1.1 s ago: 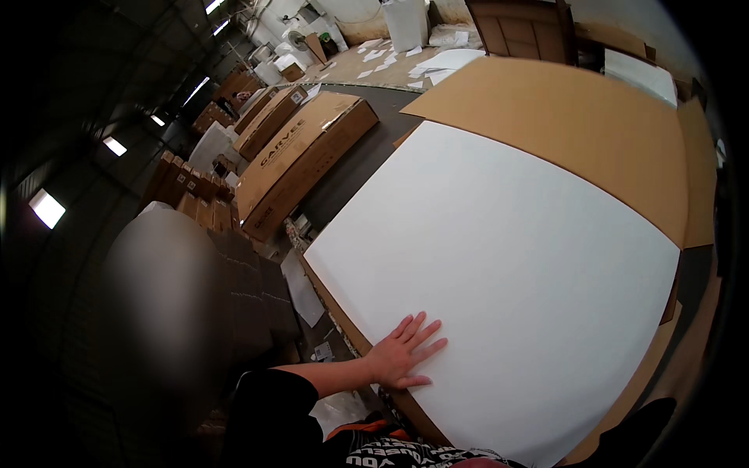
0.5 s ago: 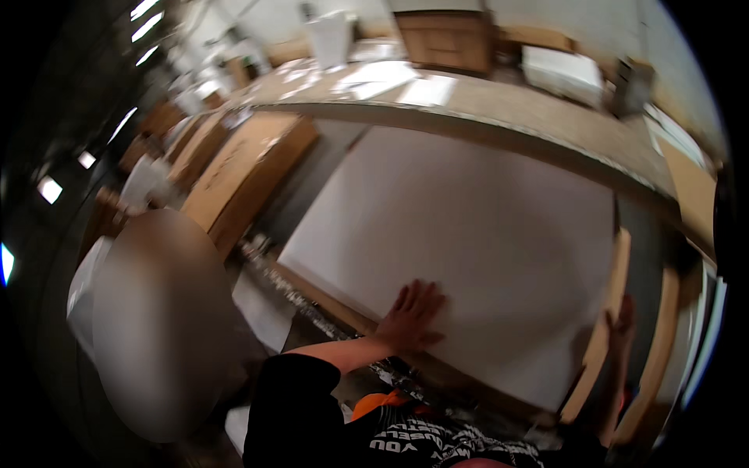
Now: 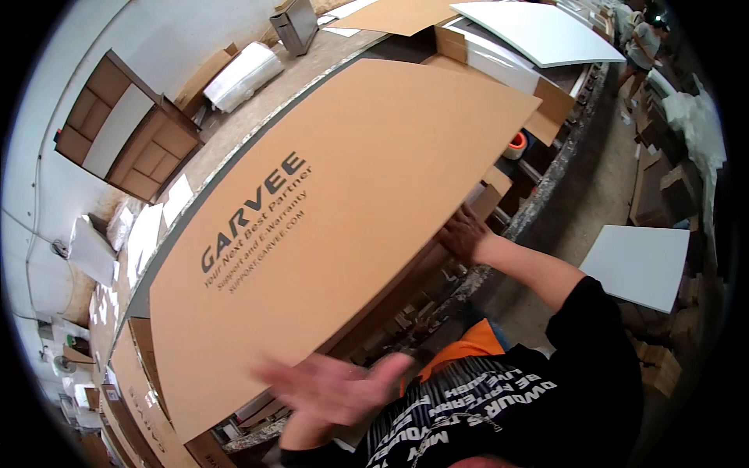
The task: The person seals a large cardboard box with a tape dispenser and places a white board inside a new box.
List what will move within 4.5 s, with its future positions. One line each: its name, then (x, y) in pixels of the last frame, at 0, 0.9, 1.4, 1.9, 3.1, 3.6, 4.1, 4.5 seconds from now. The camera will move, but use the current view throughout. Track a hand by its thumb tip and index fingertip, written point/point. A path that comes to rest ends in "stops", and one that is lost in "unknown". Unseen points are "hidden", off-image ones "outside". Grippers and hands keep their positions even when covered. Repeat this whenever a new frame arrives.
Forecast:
large GARVEE cardboard box: (334, 222) (344, 242) (374, 199) (381, 181) (324, 238) (310, 258) (278, 297) (276, 299)
blue and orange tape dispenser: (515, 145) (515, 145) (515, 145) (515, 145) (462, 257) (478, 272) (290, 287) (360, 350)
left hand: (391, 354)/(328, 337) (364, 336)/(341, 279) (413, 291)/(400, 235) (414, 281)/(403, 226) (414, 275)/(412, 247) (327, 364)/(308, 322) (328, 359)/(321, 323) (325, 365)/(321, 331)
right hand: (446, 248)/(427, 223) (441, 231)/(438, 215) (439, 230)/(443, 216) (460, 202)/(457, 186) (472, 277)/(472, 261) (487, 296)/(485, 273) (311, 291)/(316, 271) (374, 358)/(377, 346)

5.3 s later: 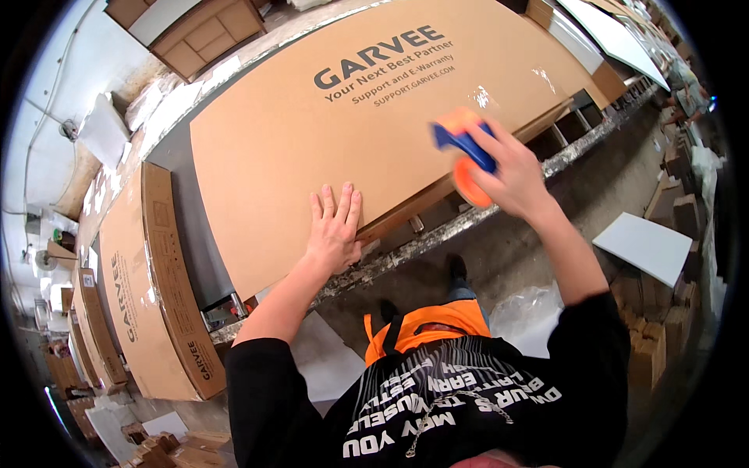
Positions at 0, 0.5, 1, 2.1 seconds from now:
large GARVEE cardboard box: (374, 135) (361, 142) (345, 144) (357, 153)
blue and orange tape dispenser: (466, 156) (442, 233) (326, 212) (374, 262)
left hand: (359, 243)/(356, 192) (357, 245)/(359, 200) (324, 260)/(297, 221) (327, 253)/(344, 244)
right hand: (478, 166)/(472, 133) (443, 237)/(446, 220) (333, 232)/(333, 205) (411, 272)/(370, 261)

